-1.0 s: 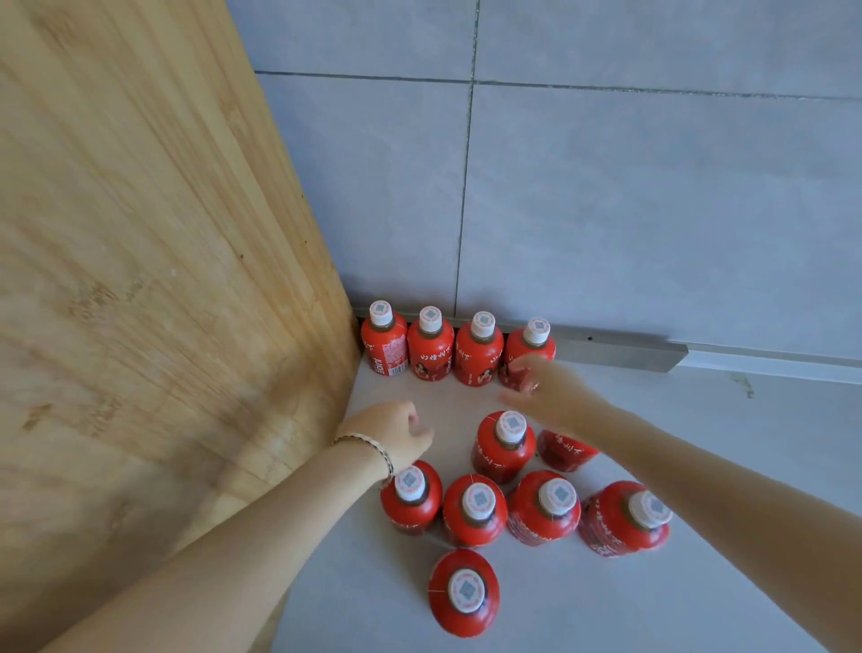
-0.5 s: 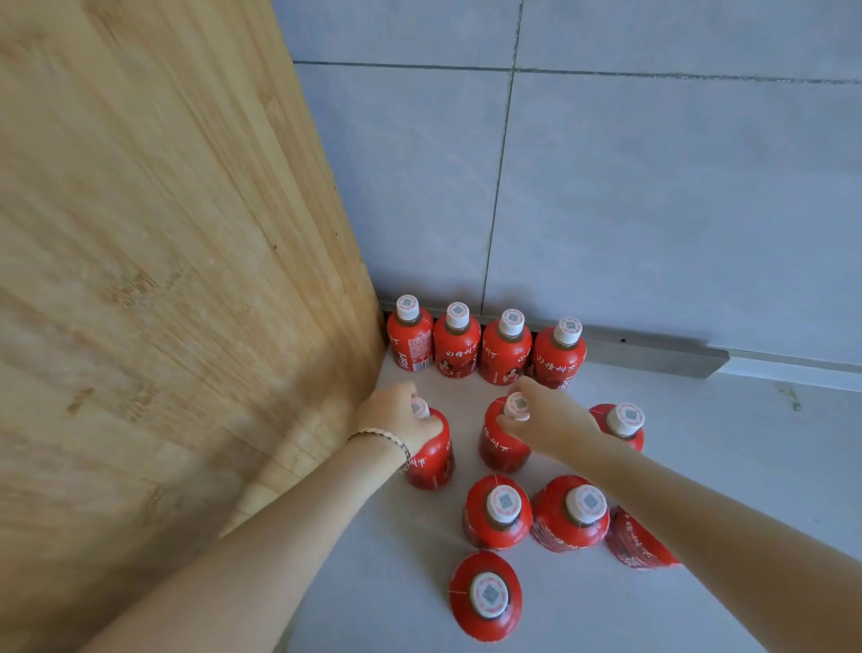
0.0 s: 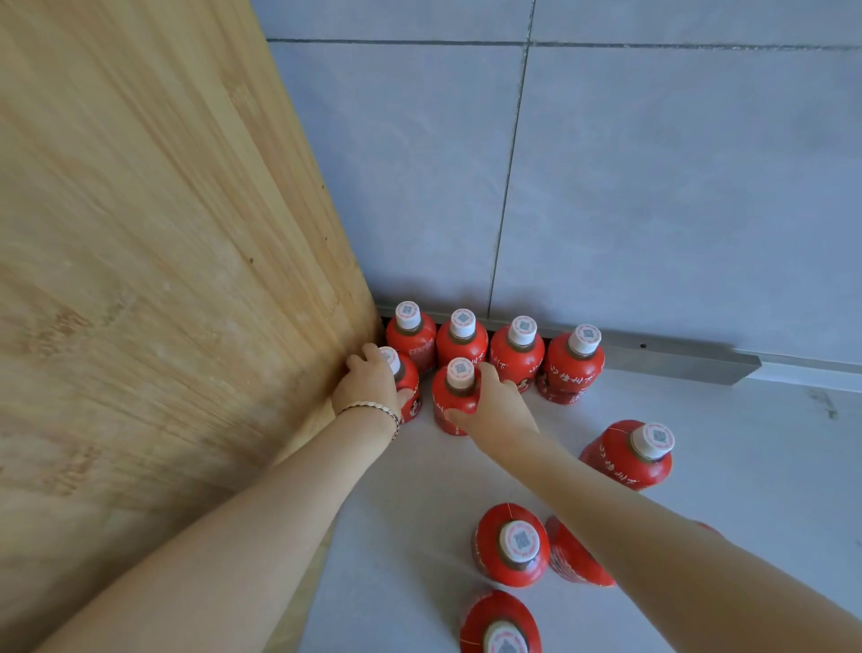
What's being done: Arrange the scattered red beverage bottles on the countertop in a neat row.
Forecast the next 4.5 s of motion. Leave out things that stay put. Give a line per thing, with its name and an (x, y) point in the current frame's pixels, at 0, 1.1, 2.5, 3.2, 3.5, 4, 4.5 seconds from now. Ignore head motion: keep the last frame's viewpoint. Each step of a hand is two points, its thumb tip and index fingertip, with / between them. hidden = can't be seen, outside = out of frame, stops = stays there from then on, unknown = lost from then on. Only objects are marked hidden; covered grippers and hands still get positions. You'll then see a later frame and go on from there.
red bottle with white cap: (512, 544) (512, 544) (515, 405) (509, 398) stops
red bottle with white cap: (629, 455) (629, 455) (569, 411) stops
red bottle with white cap: (500, 629) (500, 629) (500, 629) (506, 633) (439, 521) (411, 430) (411, 431)
red bottle with white cap: (576, 553) (576, 553) (576, 553) (586, 546) (555, 535) (469, 446) (472, 447)
left hand: (406, 389)/(369, 357) (544, 456)/(520, 431) (523, 395)/(494, 377) (528, 647)/(502, 605) (442, 497)/(429, 504) (437, 438)/(407, 418) (429, 435)/(401, 407)
right hand: (448, 408)/(474, 363) (625, 409)/(636, 370) (548, 442)/(579, 357) (587, 547)/(601, 503) (547, 526)/(567, 498) (457, 452)/(485, 417) (578, 507)/(589, 444)

